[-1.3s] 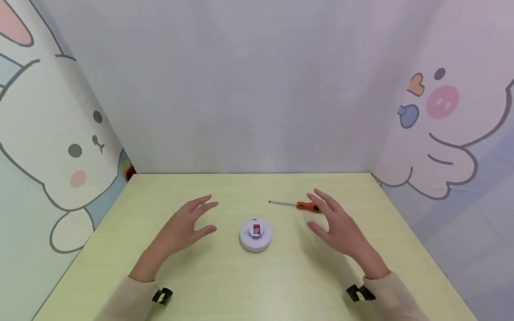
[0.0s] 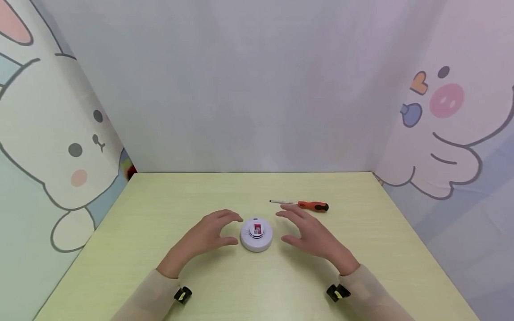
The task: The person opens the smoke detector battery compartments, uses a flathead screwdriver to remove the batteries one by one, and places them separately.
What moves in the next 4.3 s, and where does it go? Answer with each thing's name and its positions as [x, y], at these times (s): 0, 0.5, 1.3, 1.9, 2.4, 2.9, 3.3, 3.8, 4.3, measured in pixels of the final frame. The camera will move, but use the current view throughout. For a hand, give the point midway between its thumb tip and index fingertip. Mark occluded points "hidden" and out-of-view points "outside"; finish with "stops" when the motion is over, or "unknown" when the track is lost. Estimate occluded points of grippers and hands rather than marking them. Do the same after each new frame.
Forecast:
left hand: [238, 236] [242, 240] [245, 243] [246, 244] [247, 243] [248, 241] [246, 238] [246, 236] [247, 232]
right hand: [281, 230] [275, 236] [270, 242] [268, 242] [268, 242] [268, 241] [268, 238] [268, 236] [269, 233]

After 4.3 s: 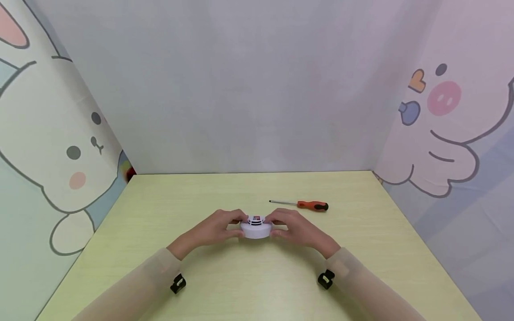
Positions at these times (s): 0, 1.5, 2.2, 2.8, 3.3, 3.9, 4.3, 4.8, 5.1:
round white smoke detector: [256, 227] [261, 218] [260, 219] [262, 222] [261, 227] stops
white plastic mounting plate: hidden [261, 217] [260, 217] [262, 221] [261, 225] stops
left hand: [246, 233] [248, 213] [247, 215] [248, 219] [248, 224] stops
right hand: [268, 233] [274, 209] [272, 213] [273, 216] [272, 220] stops

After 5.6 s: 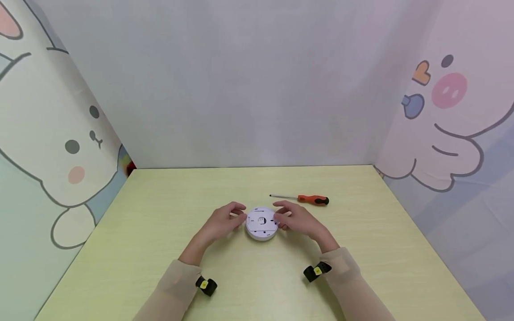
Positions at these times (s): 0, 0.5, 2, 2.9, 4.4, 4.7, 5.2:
left hand: [245, 215] [247, 213] [255, 226] stops
right hand: [274, 213] [275, 210] [271, 221] stops

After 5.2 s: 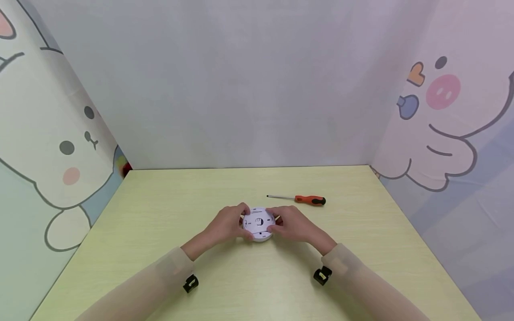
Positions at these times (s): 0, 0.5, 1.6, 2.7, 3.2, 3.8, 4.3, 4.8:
right hand: [266, 222] [266, 221] [264, 219] [258, 224] stops

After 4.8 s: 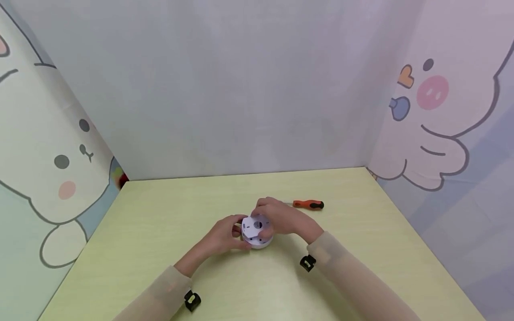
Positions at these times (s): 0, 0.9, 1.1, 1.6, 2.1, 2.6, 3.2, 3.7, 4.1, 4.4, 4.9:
white plastic mounting plate: [258, 225] [296, 213] [310, 212] [334, 221] [336, 229] [334, 231] stops
right hand: [256, 230] [297, 217] [310, 217] [334, 225] [336, 234] [334, 236] [334, 234] [320, 217] [298, 213] [284, 214] [271, 216]

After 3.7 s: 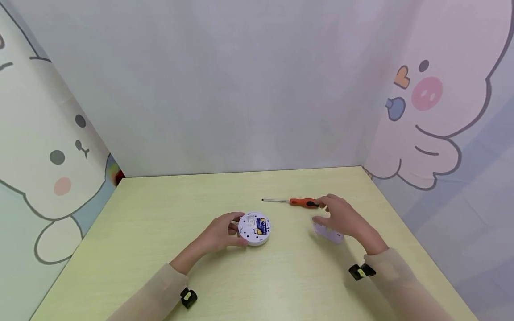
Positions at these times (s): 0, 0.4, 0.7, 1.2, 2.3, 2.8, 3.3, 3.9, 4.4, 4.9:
right hand: [316, 214] [295, 211] [280, 212] [267, 213] [259, 216] [264, 219] [268, 222] stops

